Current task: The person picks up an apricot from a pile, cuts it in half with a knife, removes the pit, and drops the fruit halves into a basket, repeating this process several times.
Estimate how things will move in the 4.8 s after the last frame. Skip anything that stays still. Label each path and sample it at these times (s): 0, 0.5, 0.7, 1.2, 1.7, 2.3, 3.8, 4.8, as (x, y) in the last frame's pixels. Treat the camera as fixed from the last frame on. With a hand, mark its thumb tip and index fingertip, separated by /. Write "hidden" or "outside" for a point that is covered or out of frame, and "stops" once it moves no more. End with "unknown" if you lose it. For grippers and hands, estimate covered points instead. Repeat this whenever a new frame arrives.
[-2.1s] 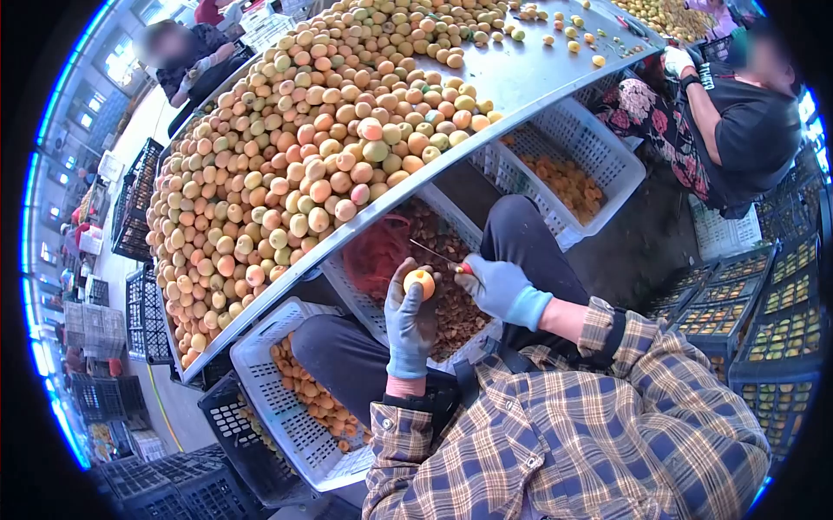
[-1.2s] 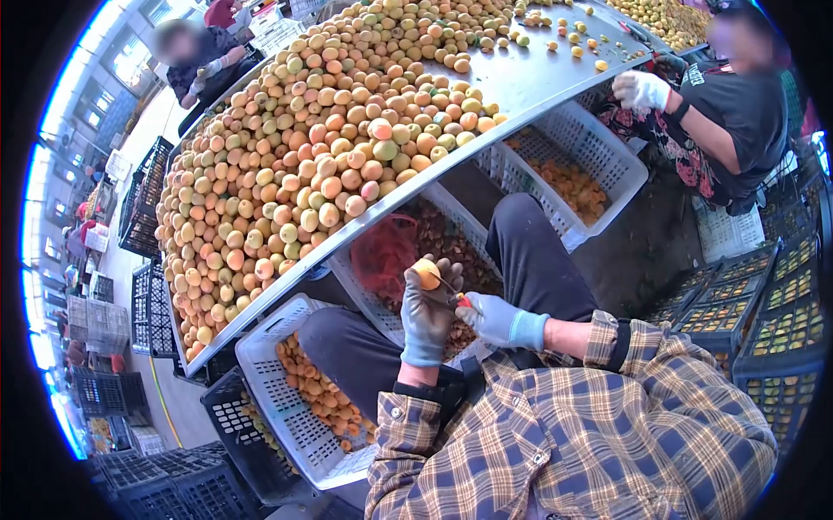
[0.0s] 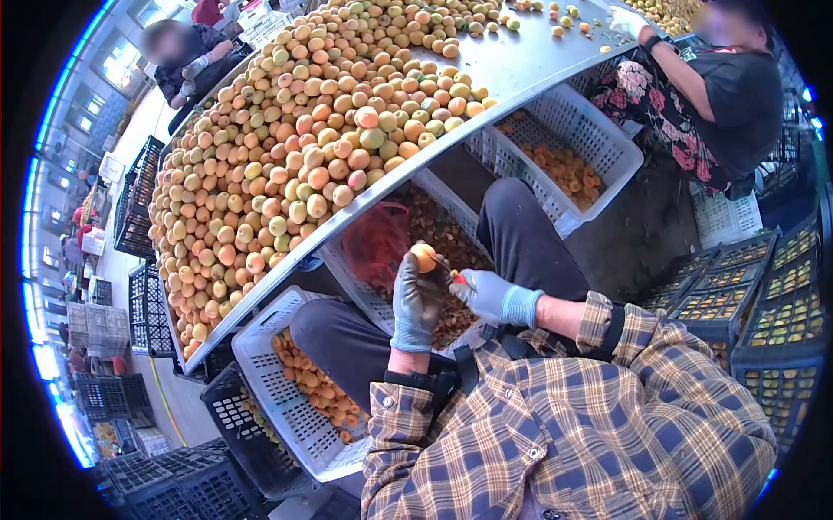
red-handled knife: (449, 270) (449, 276) (444, 263) (449, 272) (444, 253) (474, 212) (459, 237) (428, 265)
orange apricot: (423, 257) (430, 262) (431, 257) (419, 263) (458, 267) (445, 255) (444, 286) hidden
left hand: (406, 257)/(424, 248) (412, 258)/(437, 254) (412, 256)/(436, 253) (395, 261)/(427, 254) (443, 268)/(459, 262) (410, 258)/(433, 243) (420, 264)/(450, 271) (241, 274)/(229, 268)
right hand: (451, 287)/(456, 289) (450, 289)/(457, 288) (447, 277)/(454, 276) (454, 290)/(461, 281) (459, 286)/(457, 254) (468, 246)/(454, 245) (440, 256)/(447, 258) (436, 289)/(439, 274)

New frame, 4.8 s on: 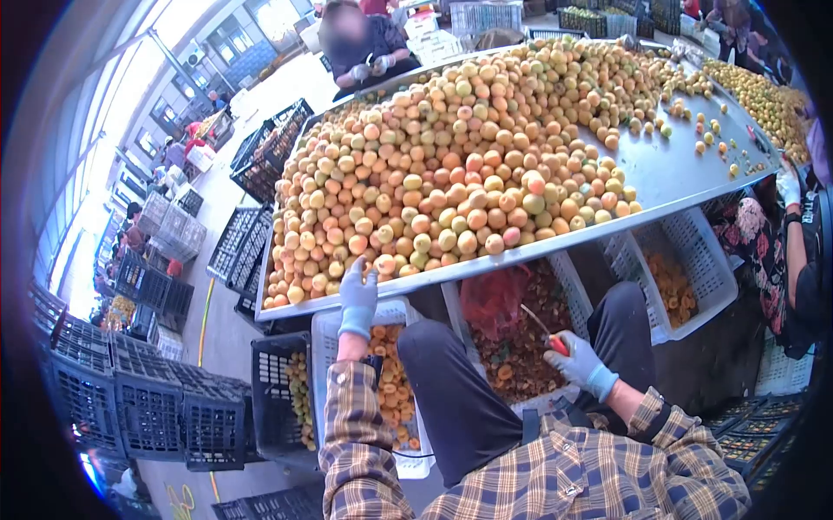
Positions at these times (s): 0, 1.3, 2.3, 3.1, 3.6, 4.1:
red-handled knife: (547, 333) (558, 345) (565, 354) (559, 350) (558, 340) (555, 333)
pale yellow apricot: (366, 269) (535, 324) (537, 336) (547, 339) (547, 329) (549, 328)
left hand: (374, 269)/(363, 258) (535, 332)/(537, 307) (522, 343)/(547, 320) (531, 332)/(558, 320) (535, 326)/(561, 321) (534, 322)/(557, 321)
right hand: (545, 355)/(551, 344) (562, 361)/(567, 363) (574, 360)/(560, 373) (561, 365)/(562, 373) (555, 359)/(554, 363) (554, 350)/(554, 354)

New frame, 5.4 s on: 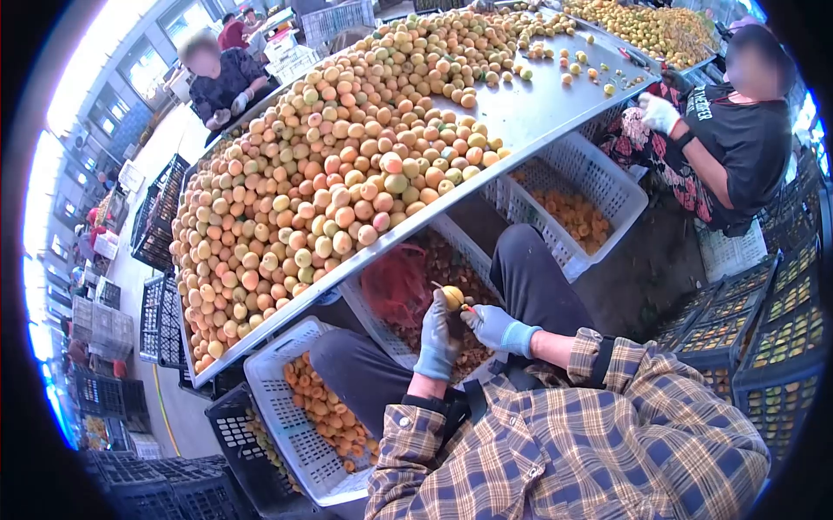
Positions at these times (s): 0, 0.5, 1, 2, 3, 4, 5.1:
red-handled knife: (459, 304) (456, 303) (454, 305) (445, 297) (487, 230) (497, 240) (452, 296)
pale yellow apricot: (450, 298) (446, 296) (446, 300) (456, 312) (467, 321) (462, 324) (294, 349)
left hand: (436, 292)/(455, 292) (428, 292)/(450, 292) (424, 295)/(452, 295) (442, 304)/(460, 301) (443, 299)/(477, 298) (440, 298)/(475, 308) (296, 342)/(278, 331)
right hand: (462, 313)/(466, 317) (459, 313)/(466, 317) (455, 317)/(461, 324) (454, 315)/(454, 301) (463, 264)/(453, 266) (475, 267)/(470, 277) (457, 309)/(460, 312)

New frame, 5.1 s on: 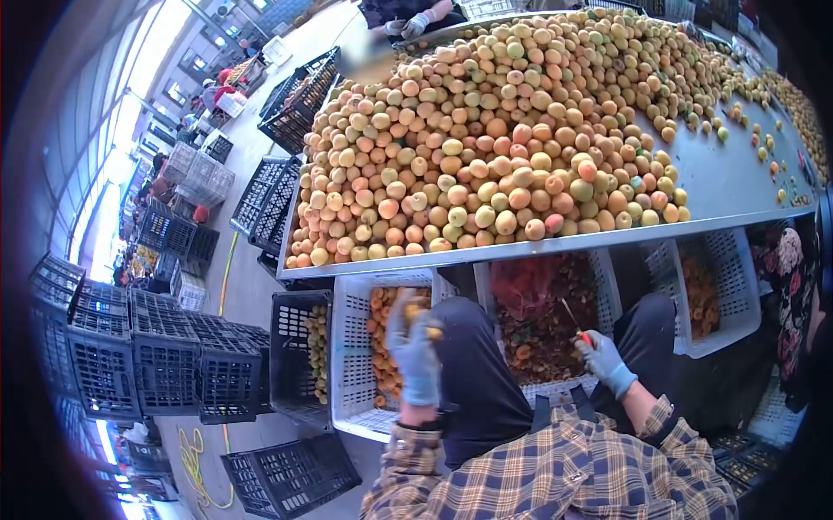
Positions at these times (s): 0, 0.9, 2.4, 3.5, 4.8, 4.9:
red-handled knife: (578, 328) (574, 334) (600, 336) (597, 335) (599, 344) (601, 342)
yellow-orange apricot: hidden (403, 210) (590, 318) (594, 327) stops
left hand: (425, 313)/(411, 293) (409, 212)/(395, 202) (584, 320)/(594, 301) (588, 319)/(604, 320) (597, 324)/(603, 318) (599, 329)/(599, 317)
right hand: (575, 342)/(575, 345) (573, 348)/(575, 345) (598, 348)/(592, 365) (594, 345)/(587, 355) (600, 349)/(592, 360) (600, 348)/(593, 358)

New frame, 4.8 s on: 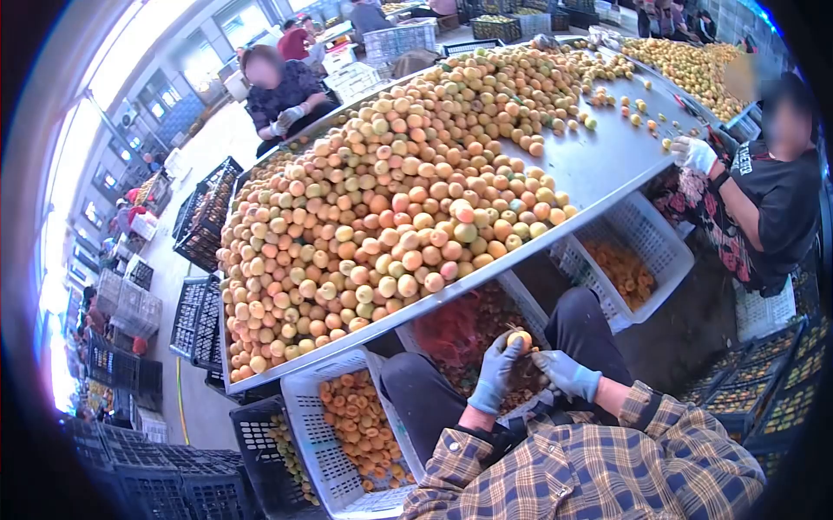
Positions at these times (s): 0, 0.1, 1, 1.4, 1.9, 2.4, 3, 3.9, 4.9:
red-handled knife: (531, 354) (533, 351) (520, 350) (519, 356) (515, 350) (522, 354) (522, 340) (537, 353) (546, 310)
yellow-orange apricot: (519, 342) (520, 344) (512, 342) (504, 344) (510, 342) (508, 340) (532, 353) (534, 353) (508, 354)
left hand: (519, 338)/(524, 331) (524, 341)/(521, 332) (504, 336)/(514, 336) (491, 334)/(511, 338) (496, 332)/(515, 340) (492, 337)/(514, 338) (520, 345)/(538, 344) (523, 342)/(547, 346) (490, 339)/(516, 329)
right hand: (533, 357)/(532, 370) (533, 356)/(533, 368) (519, 361)/(521, 361) (520, 365)/(524, 365) (517, 360)/(519, 362) (521, 363)/(525, 365) (532, 366)/(531, 334) (527, 370)/(529, 346) (539, 330)/(526, 320)

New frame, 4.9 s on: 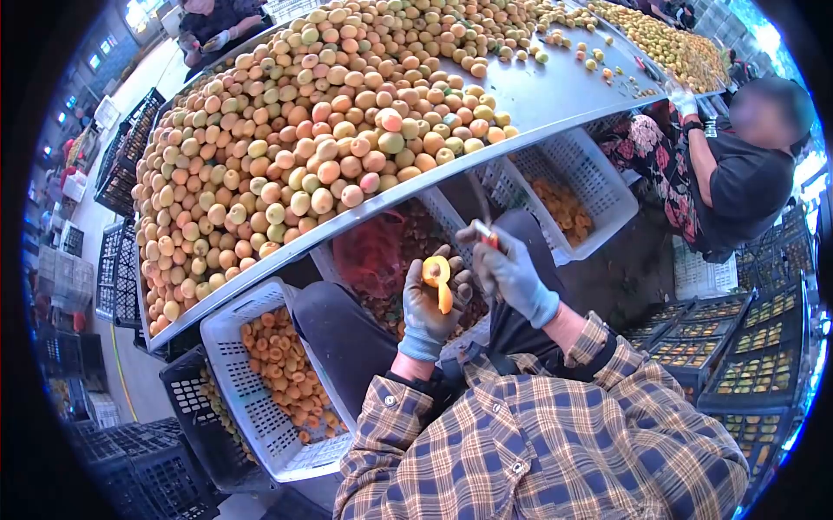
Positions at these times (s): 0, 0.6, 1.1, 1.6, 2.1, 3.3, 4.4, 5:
red-handled knife: (485, 224) (530, 224) (540, 222) (527, 247) (489, 275) (449, 292) (436, 272) (438, 273)
yellow-orange apricot: (439, 279) (474, 304) (466, 298) (466, 299) (464, 312) (453, 322) hidden hidden
yellowish apricot: hidden hidden hidden hidden hidden hidden (300, 173) (249, 184)
left hand: (417, 261)/(448, 250) (454, 267)/(490, 289) (447, 261)/(479, 283) (445, 262)/(477, 287) (451, 272)/(476, 270) (437, 265)/(466, 280) (303, 175)/(290, 177) (246, 181)/(243, 172)
right hand: (477, 248)/(461, 236) (490, 235)/(481, 250) (495, 231)/(487, 247) (481, 253)/(472, 260) (459, 284)/(456, 280) (456, 302)/(456, 280) (439, 284)/(445, 281) (441, 287)/(446, 283)

